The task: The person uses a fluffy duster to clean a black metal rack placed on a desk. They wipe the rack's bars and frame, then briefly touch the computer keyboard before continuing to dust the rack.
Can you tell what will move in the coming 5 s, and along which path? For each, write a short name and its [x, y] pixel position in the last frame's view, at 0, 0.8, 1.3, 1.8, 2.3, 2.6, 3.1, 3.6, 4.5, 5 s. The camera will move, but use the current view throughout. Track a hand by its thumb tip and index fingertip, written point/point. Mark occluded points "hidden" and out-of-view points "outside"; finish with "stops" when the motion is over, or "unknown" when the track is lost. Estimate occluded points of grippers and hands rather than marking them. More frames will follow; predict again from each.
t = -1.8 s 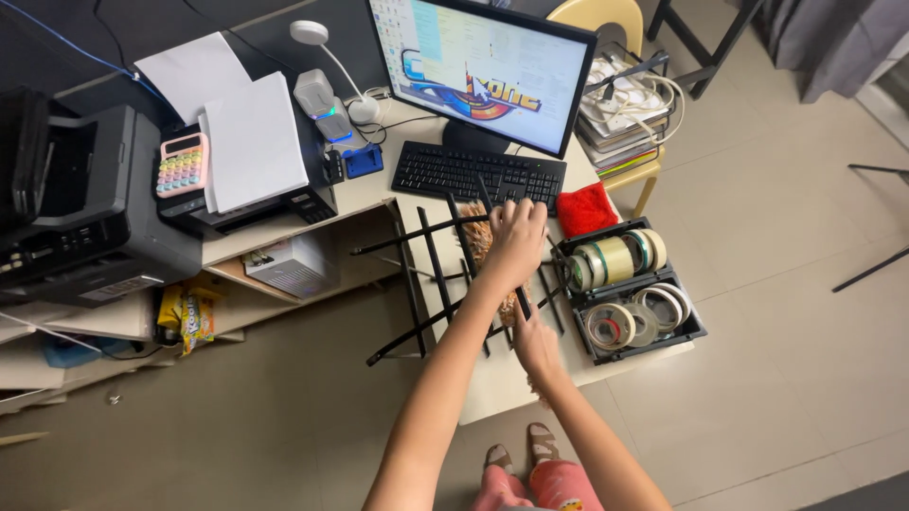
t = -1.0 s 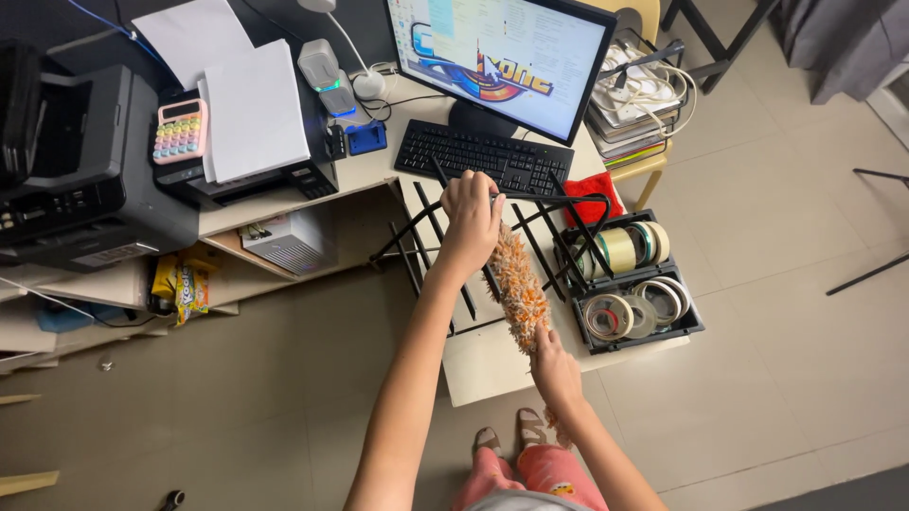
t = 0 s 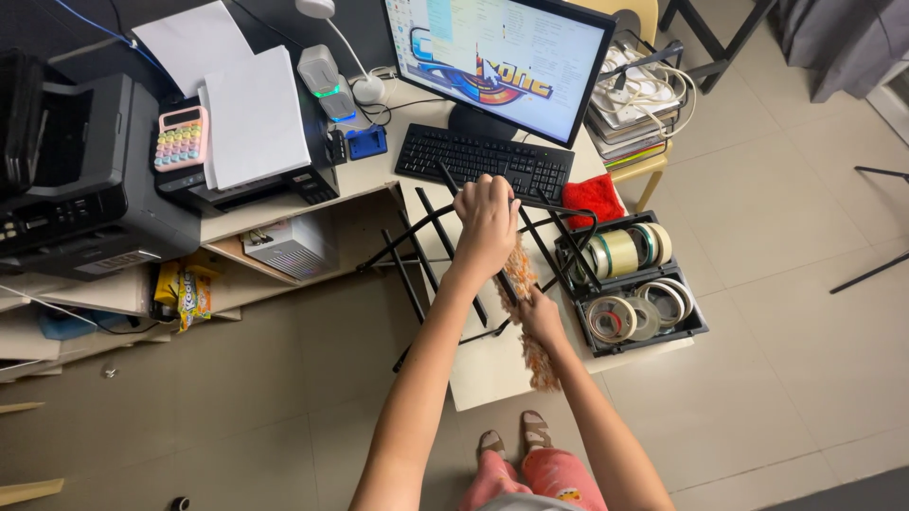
black metal rack: [472, 258] [459, 256] [456, 264] [454, 267] [453, 263] [455, 263] [452, 260] [457, 264] [455, 262] [447, 270]
orange fluffy duster: [523, 294] [526, 378] [548, 395] [543, 380] [542, 426] [529, 393] [539, 430] [517, 361] [540, 394] [564, 399]
left hand: [518, 201]/[509, 200] [514, 203]/[505, 201] [509, 203]/[502, 200] [509, 204]/[501, 199] [510, 201]/[502, 197] [510, 202]/[500, 198] [510, 199]/[502, 195] [512, 203]/[504, 199] [508, 200]/[500, 195] [397, 234]/[387, 233]
right hand: [523, 299]/[520, 290] [533, 383]/[529, 361] [557, 413]/[556, 387] [550, 386]/[549, 365] [550, 439]/[548, 412] [534, 398]/[534, 376] [547, 443]/[544, 418] [524, 369]/[522, 353] [549, 411]/[545, 387] [579, 424]/[573, 392]

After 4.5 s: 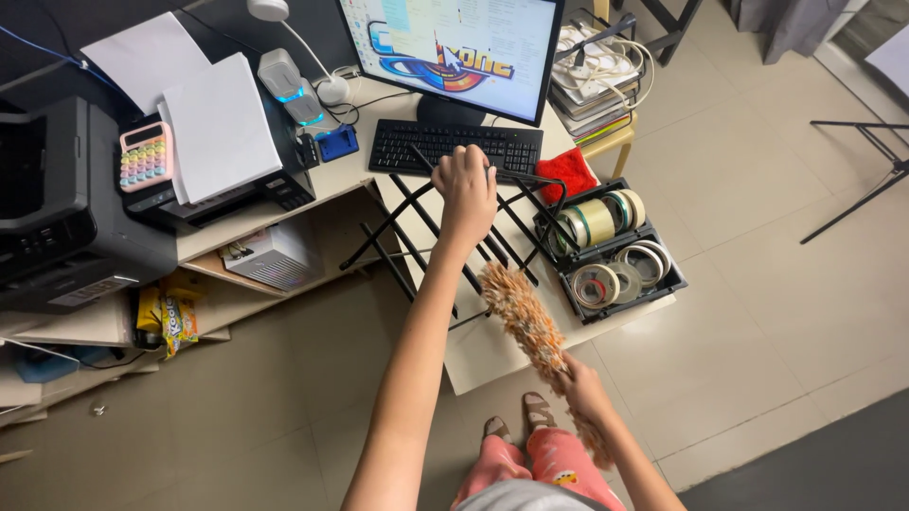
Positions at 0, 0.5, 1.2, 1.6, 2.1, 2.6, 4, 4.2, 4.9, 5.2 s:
black metal rack: [450, 237] [444, 245] [463, 245] [475, 231] [505, 224] stops
orange fluffy duster: [548, 358] [573, 359] [563, 354] [534, 292] [576, 283] stops
left hand: [494, 169]/[485, 165] [390, 217]/[380, 217] [421, 278]/[416, 281] [459, 275]/[449, 279] [494, 285]/[467, 275] [490, 285]/[481, 282] [488, 276]/[489, 281] [481, 279]/[490, 291] [475, 281]/[494, 296] [486, 277]/[490, 292]
right hand: [559, 372]/[552, 350] [589, 379]/[580, 349] [566, 363]/[565, 339] [531, 306]/[539, 288] [526, 240]/[517, 238] [484, 247]/[487, 257] stops

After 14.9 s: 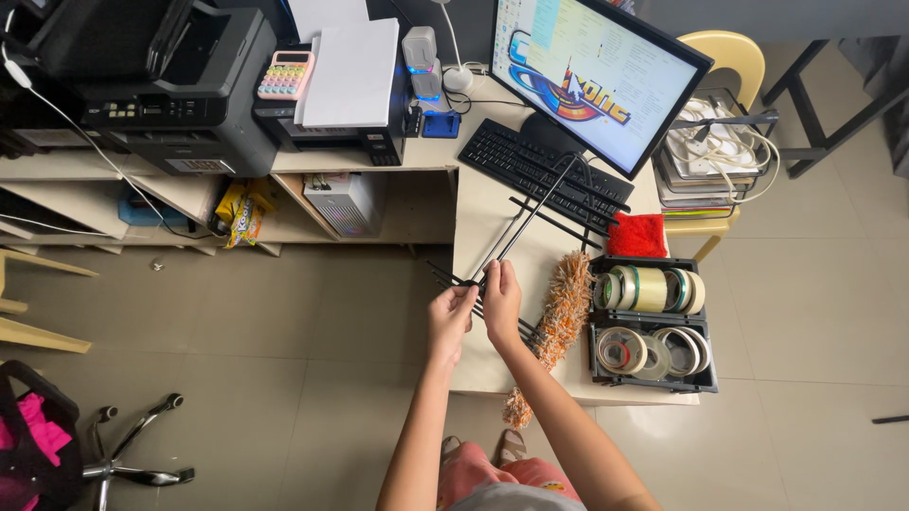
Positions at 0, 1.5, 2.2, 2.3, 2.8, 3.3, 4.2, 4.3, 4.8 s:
black metal rack: [525, 250] [528, 251] [526, 251] [526, 251] [523, 252] [501, 236] [470, 154] [468, 155] [477, 164]
left hand: [472, 289]/[475, 296] [477, 289]/[477, 293] [475, 288]/[477, 295] [473, 289]/[478, 298] [473, 288]/[472, 295] [455, 245]/[448, 255] [474, 179]/[465, 195] [472, 177]/[463, 192] [477, 184]/[470, 200]
right hand: [495, 262]/[487, 276] [497, 262]/[489, 277] [495, 264]/[487, 278] [494, 264]/[486, 277] [493, 262]/[484, 276] [479, 253]/[476, 265] [434, 203]/[441, 204] [435, 201]/[441, 205] [453, 215]/[440, 222]

